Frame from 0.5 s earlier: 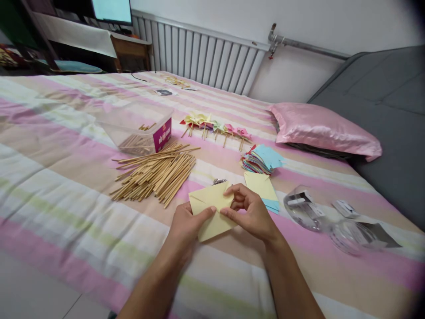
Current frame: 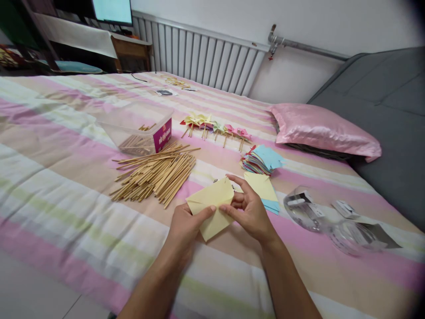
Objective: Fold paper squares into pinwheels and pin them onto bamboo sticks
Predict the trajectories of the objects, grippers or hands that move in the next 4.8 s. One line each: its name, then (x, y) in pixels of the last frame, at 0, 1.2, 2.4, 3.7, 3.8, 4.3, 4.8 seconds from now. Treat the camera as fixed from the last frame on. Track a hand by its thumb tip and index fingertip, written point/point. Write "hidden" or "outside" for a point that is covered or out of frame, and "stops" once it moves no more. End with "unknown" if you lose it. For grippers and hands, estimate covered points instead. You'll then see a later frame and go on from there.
yellow pinwheel paper: (212, 207) (201, 200) (218, 214) (216, 214) (215, 214) (201, 200) (203, 201)
left hand: (220, 206)/(217, 198) (205, 196)/(198, 185) (218, 201)/(224, 207) (222, 211)/(219, 204) (221, 209)/(218, 203) (203, 195)/(198, 185) (204, 195)/(201, 183)
right hand: (221, 205)/(227, 177) (231, 199)/(230, 197) (231, 210)/(237, 214) (230, 204)/(238, 193) (232, 200)/(240, 190) (225, 222)/(220, 218) (215, 222)/(207, 220)

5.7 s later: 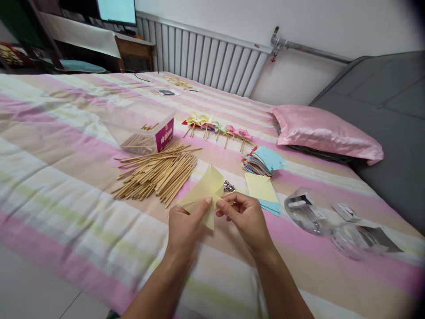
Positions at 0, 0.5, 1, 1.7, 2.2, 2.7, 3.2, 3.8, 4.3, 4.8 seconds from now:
yellow pinwheel paper: (209, 196) (211, 196) (208, 198) (216, 201) (226, 222) (222, 219) (203, 204) (203, 203) (204, 198) (207, 197)
left hand: (213, 199)/(213, 203) (215, 199)/(215, 199) (213, 199)/(212, 201) (218, 200)/(218, 195) (230, 218)/(230, 220) (226, 217)/(227, 214) (206, 197)/(206, 191) (205, 196)/(205, 189) (208, 195)/(205, 190) (212, 198)/(210, 195)
right hand: (216, 202)/(219, 208) (217, 202)/(222, 210) (214, 204)/(222, 211) (223, 200)/(232, 183) (231, 217)/(229, 194) (228, 214)/(228, 189) (231, 221)/(226, 208) (209, 223)/(205, 220) (214, 205)/(213, 208) (217, 202)/(218, 207)

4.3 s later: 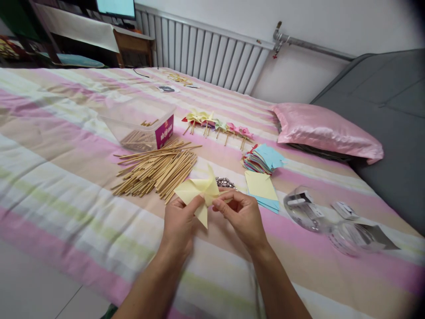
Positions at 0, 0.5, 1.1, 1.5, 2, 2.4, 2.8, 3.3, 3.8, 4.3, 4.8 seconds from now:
yellow pinwheel paper: (204, 195) (206, 194) (210, 195) (208, 195) (214, 194) (218, 201) (223, 215) (219, 210) (203, 199) (202, 198) (206, 194)
left hand: (208, 192)/(205, 187) (212, 195)/(210, 192) (217, 198)/(217, 196) (212, 192)/(209, 189) (217, 195)/(215, 194) (215, 195)/(216, 195) (228, 213)/(224, 210) (222, 208)/(218, 210) (204, 194)/(202, 193) (206, 195)/(202, 195) (210, 195)/(207, 195)
right hand: (214, 201)/(213, 205) (216, 198)/(218, 204) (218, 197)/(222, 205) (216, 198)/(230, 193) (217, 196)/(217, 199) (221, 199)/(222, 201) (223, 213)/(221, 212) (220, 209)/(219, 204) (218, 226)/(208, 213) (206, 214)/(202, 213) (210, 204)/(209, 206)

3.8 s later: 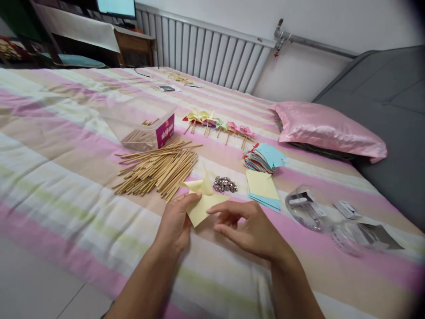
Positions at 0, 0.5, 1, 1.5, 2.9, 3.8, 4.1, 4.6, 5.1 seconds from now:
yellow pinwheel paper: (204, 198) (203, 196) (207, 193) (210, 191) (207, 197) stops
left hand: (205, 193)/(202, 192) (206, 194)/(203, 194) (211, 194)/(208, 194) (213, 196)/(211, 197) (205, 200)/(205, 204) stops
right hand: (219, 224)/(209, 212) (207, 212)/(203, 211) (211, 203)/(210, 205) (214, 199)/(214, 204) (250, 189)/(255, 180) (227, 199)/(222, 194) (229, 199)/(224, 192) (230, 199)/(225, 201) (231, 203)/(223, 205)

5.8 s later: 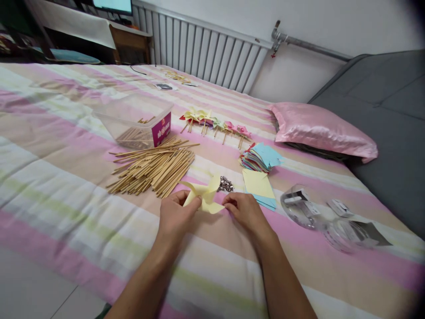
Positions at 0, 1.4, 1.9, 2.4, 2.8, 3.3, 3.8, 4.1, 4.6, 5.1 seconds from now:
yellow pinwheel paper: (204, 197) (213, 195) (215, 195) (216, 198) (217, 199) (217, 198) (215, 199) (215, 200) (226, 196) (225, 196)
small metal pin: (224, 205) (214, 202) (213, 201) hidden hidden hidden (214, 202) (215, 202) hidden hidden
left hand: (200, 199)/(201, 203) (215, 202)/(209, 209) (214, 200)/(214, 202) (214, 202)/(215, 206) (217, 202)/(218, 199) (217, 204)/(217, 207) (218, 204)/(216, 207) (216, 205)/(214, 209) (194, 191)/(194, 191) (167, 194)/(168, 195)
right hand: (228, 204)/(223, 205) (216, 201)/(215, 205) (216, 200)/(226, 190) (216, 201)/(212, 196) (216, 201)/(213, 197) (217, 200)/(214, 196) (218, 198)/(213, 196) (219, 201)/(215, 198) (228, 195)/(225, 189) (227, 195)/(224, 189)

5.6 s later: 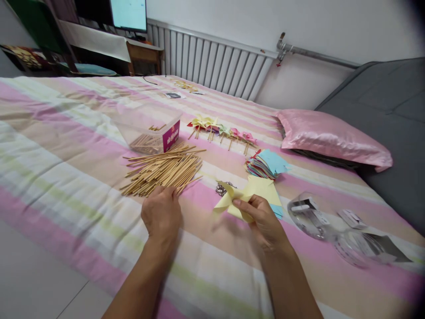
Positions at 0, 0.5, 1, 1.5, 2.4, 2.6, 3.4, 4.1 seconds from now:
yellow pinwheel paper: (232, 200) (260, 186) (250, 188) (237, 199) (237, 215) (235, 214) (233, 213) (237, 212)
bamboo stick: (185, 186) (220, 188) (218, 205) (212, 196) (225, 197) (226, 199) (226, 202) (227, 203)
left hand: (174, 191)/(177, 195) (199, 193)/(203, 193) (214, 204)/(215, 204) (220, 197)/(223, 200) (212, 203)/(215, 211) (212, 205)/(216, 211) (215, 207)/(217, 209) (208, 209)/(216, 206)
right hand: (235, 200)/(232, 195) (261, 187)/(261, 184) (250, 189)/(251, 186) (242, 198)/(238, 197) (240, 211)/(238, 209) stops

